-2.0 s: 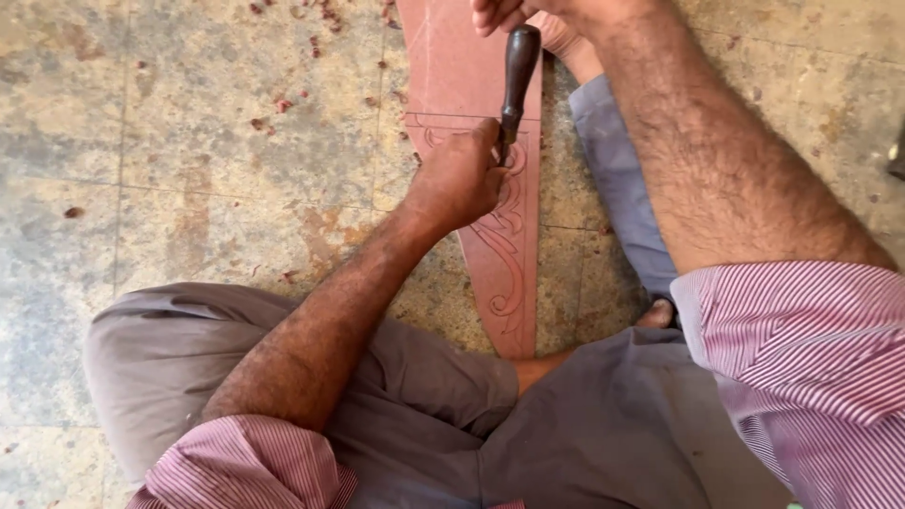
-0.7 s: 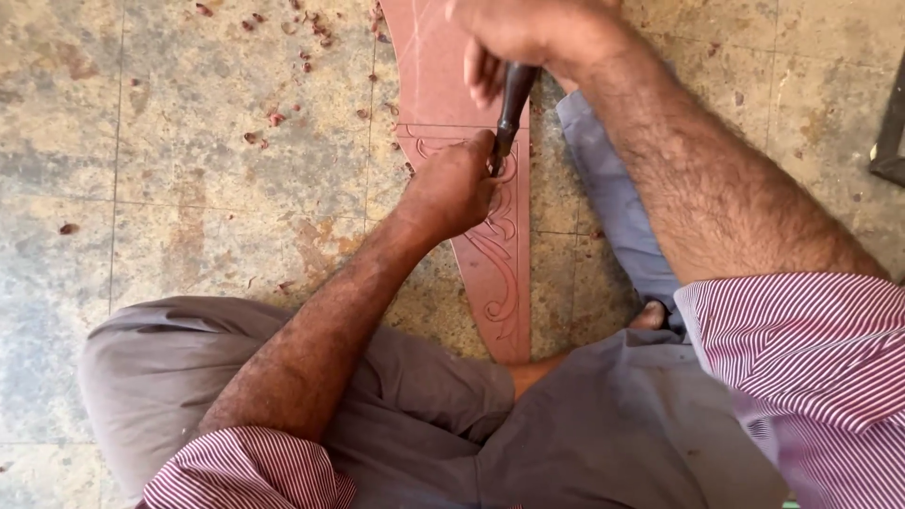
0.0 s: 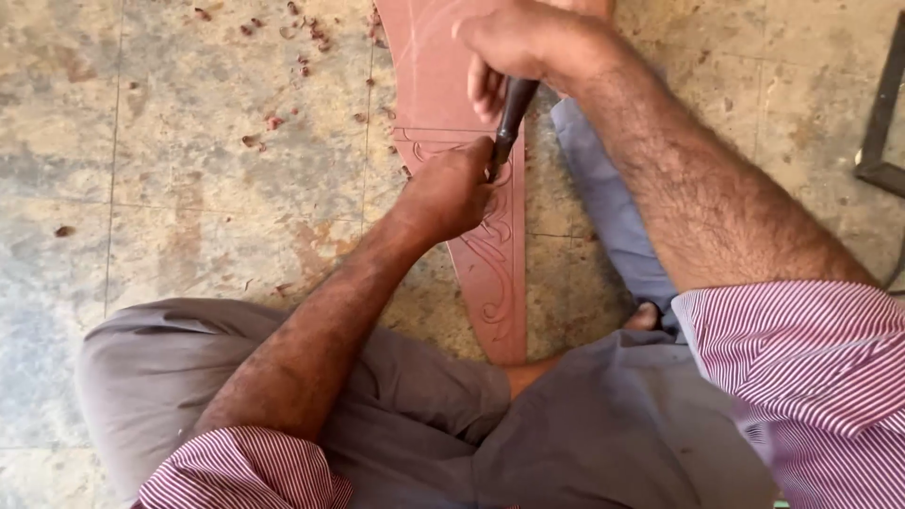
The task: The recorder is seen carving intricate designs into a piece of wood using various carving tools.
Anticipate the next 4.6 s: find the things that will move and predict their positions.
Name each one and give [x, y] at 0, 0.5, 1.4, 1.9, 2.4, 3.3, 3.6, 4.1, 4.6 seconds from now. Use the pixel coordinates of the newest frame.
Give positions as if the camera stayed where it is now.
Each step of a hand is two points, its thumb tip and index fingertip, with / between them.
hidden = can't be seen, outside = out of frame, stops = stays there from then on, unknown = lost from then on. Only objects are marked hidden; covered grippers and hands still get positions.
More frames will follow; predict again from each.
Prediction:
dark-handled carving chisel: [506, 136] [513, 141] [516, 144] [513, 147] [515, 146] [517, 151] [484, 108] [443, 125] [472, 136]
left hand: [491, 192]/[489, 168] [495, 191]/[494, 176] [493, 193]/[499, 171] [493, 196]/[496, 175] [495, 195]/[498, 172] [492, 194]/[498, 172] [490, 162]/[489, 138] [468, 172]/[454, 146] [482, 182]/[474, 159]
right hand: [473, 26]/[476, 81] outside/[491, 54] outside/[490, 75] [493, 20]/[493, 88] [500, 9]/[495, 81] [499, 26]/[498, 91] [528, 157]/[514, 162] [534, 183]/[523, 173] outside/[478, 28]

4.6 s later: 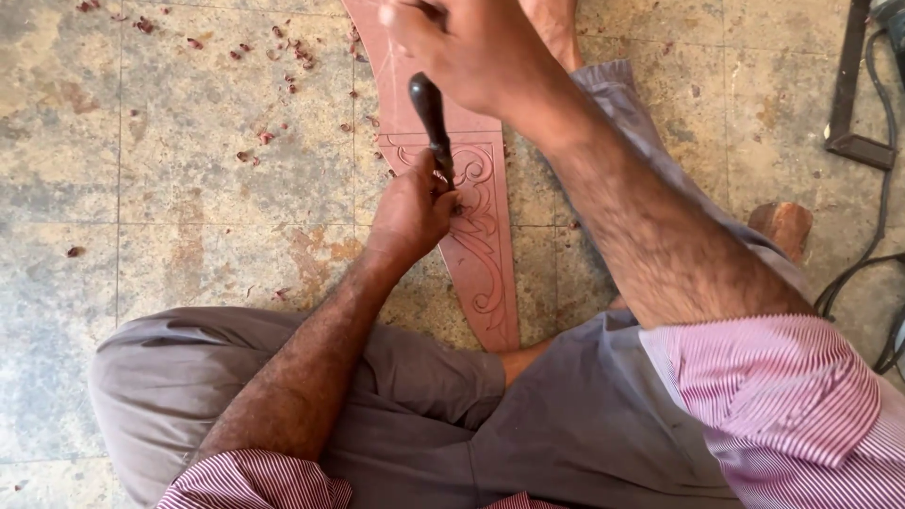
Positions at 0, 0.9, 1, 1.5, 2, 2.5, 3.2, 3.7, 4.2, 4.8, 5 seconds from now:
dark-handled carving chisel: [440, 148] [448, 154] [445, 154] [443, 159] [436, 157] [438, 166] [490, 189] [567, 241] [552, 224] [566, 213] [566, 214]
left hand: [453, 193]/[444, 171] [459, 201]/[446, 180] [457, 200]/[444, 181] [457, 200]/[440, 181] [458, 198]/[437, 181] [458, 196]/[434, 178] [475, 193]/[465, 174] [454, 198]/[450, 192] [469, 194]/[455, 186] [550, 289]/[537, 247] [532, 290]/[515, 220]
right hand: [395, 8]/[426, 45] [353, 30]/[372, 73] [361, 90]/[384, 116] [350, 92]/[386, 126] [335, 99]/[372, 131] [354, 114]/[387, 134] [506, 190]/[540, 204] [572, 258]/[563, 251] [552, 236]/[546, 230] [566, 227]/[562, 222] [566, 227]/[561, 225]

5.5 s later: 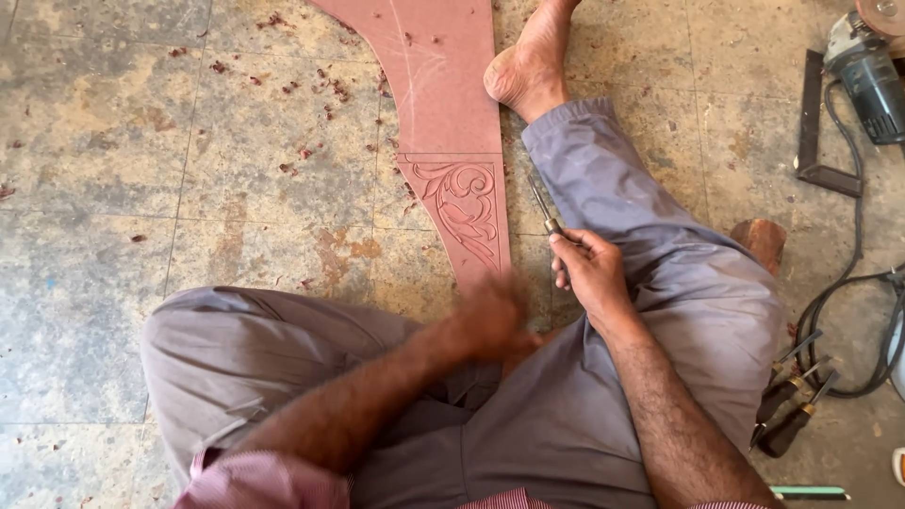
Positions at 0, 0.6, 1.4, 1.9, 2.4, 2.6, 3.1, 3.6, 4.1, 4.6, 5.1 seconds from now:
dark-handled carving chisel: [554, 229] [526, 208] [510, 207] [511, 210] [515, 216] [515, 217] [501, 239] [489, 265] [521, 253] [515, 236] [509, 245]
left hand: [536, 341]/[521, 309] [490, 301]/[463, 231] [532, 373]/[523, 323] [497, 384]/[488, 382] [501, 355]/[482, 348] [502, 351]/[482, 345] [503, 282]/[489, 279] [460, 216]/[472, 242] [455, 247]/[426, 239] [468, 253]/[455, 249] [473, 268]/[468, 269]
right hand: [553, 240]/[549, 238] [524, 215]/[519, 212] [515, 219]/[511, 216] [519, 220]/[512, 217] [525, 226]/[516, 223] [522, 227]/[515, 224] [515, 252]/[504, 247] [499, 284]/[496, 266] [519, 269]/[523, 260] [511, 244]/[523, 241] [501, 254]/[515, 254]

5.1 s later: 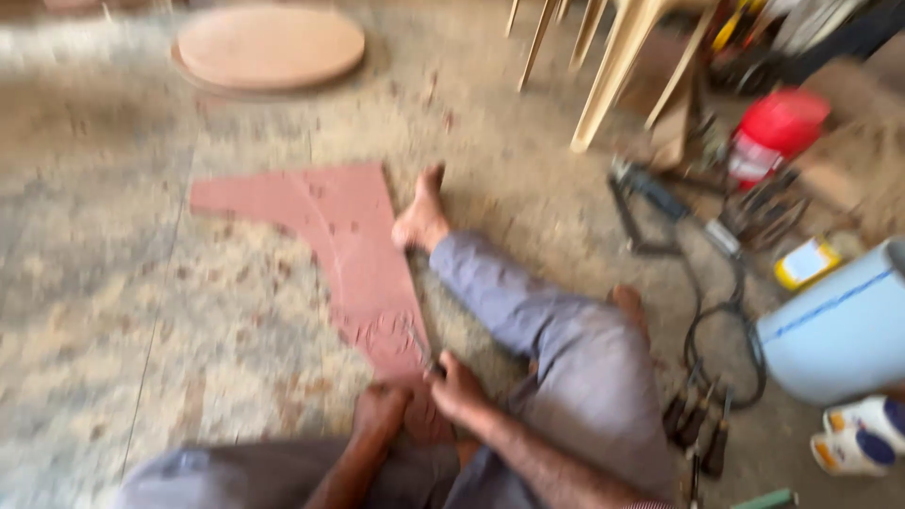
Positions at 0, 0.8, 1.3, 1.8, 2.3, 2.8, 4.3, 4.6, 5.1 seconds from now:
dark-handled carving chisel: [431, 365] [437, 374] [440, 365] [442, 355] [445, 350] [441, 346] [417, 334] [410, 339] [397, 358]
left hand: [405, 394]/[402, 397] [413, 426]/[354, 397] [408, 411]/[353, 378] [385, 387]/[349, 366] [397, 391]/[351, 363] [405, 394]/[373, 369] [373, 335]/[367, 325] [399, 367]/[404, 377] [395, 333]/[396, 343]
right hand: [425, 374]/[440, 371] [431, 384]/[444, 381] [432, 371]/[444, 373] [435, 364]/[440, 362] [436, 360]/[441, 355] [432, 357]/[439, 353] [410, 344]/[413, 341] [407, 337]/[407, 344] [387, 352]/[393, 331]

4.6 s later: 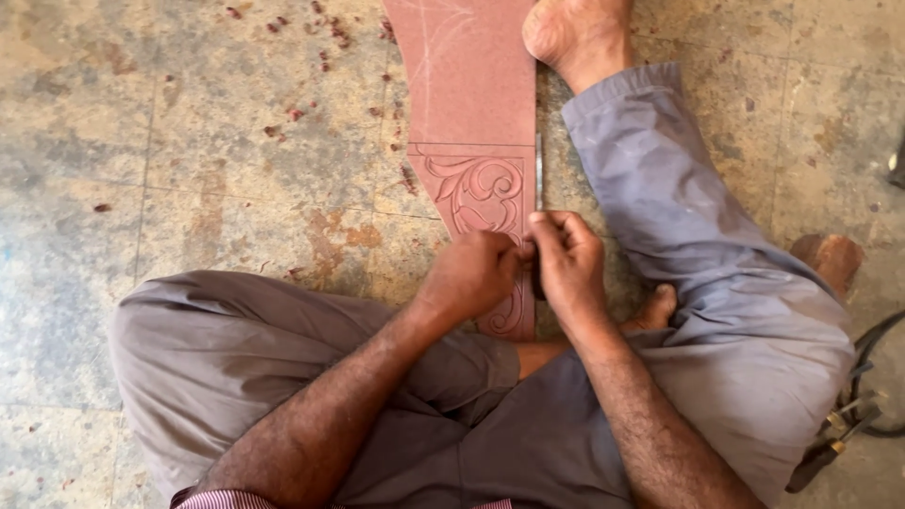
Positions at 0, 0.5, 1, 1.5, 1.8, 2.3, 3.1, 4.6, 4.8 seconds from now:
dark-handled carving chisel: [539, 219] [513, 237] [505, 242] [505, 237] [510, 241] [510, 245] [563, 233] [564, 213] [562, 205]
left hand: [513, 252]/[512, 263] [518, 199]/[513, 211] [512, 201]/[509, 206] [512, 195]/[508, 203] [510, 196]/[511, 203] [511, 194]/[505, 203] [487, 226]/[459, 213] [493, 223]/[447, 169] [477, 224]/[451, 163]
right hand: [537, 218]/[531, 221] [505, 231]/[517, 198] [500, 237]/[516, 200] [500, 226]/[513, 192] [505, 236]/[517, 202] [507, 239]/[515, 205] [553, 239]/[556, 232] [551, 213]/[550, 210] [553, 211]/[553, 211]

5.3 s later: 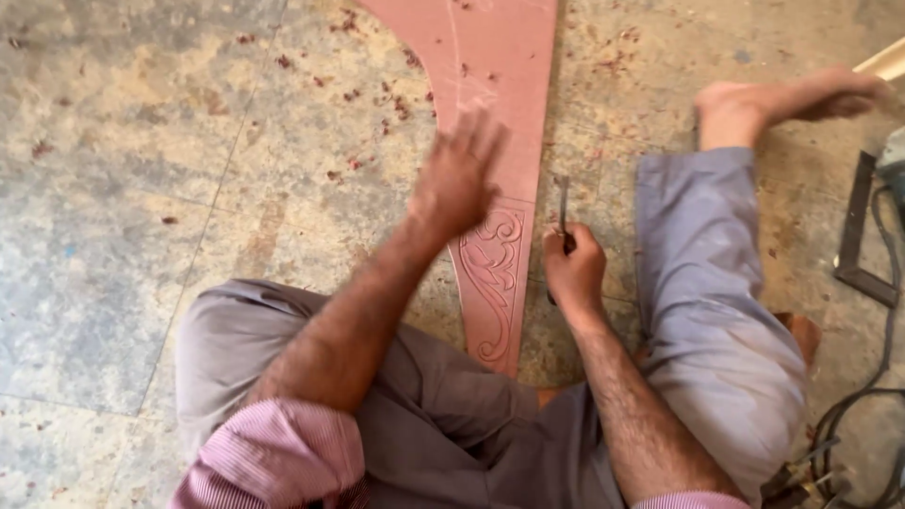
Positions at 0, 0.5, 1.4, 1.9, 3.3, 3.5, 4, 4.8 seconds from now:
dark-handled carving chisel: [561, 235] [562, 232] [558, 243] [555, 242] [491, 273] stops
left hand: [496, 189]/[503, 120] [521, 263]/[531, 196] [524, 241]/[529, 169] [554, 298]/[567, 238] [506, 234]/[476, 148] stops
right hand: [551, 231]/[554, 231] [549, 230]/[549, 225] [551, 239]/[545, 245] [551, 234]/[545, 233] [487, 261]/[503, 235] stops

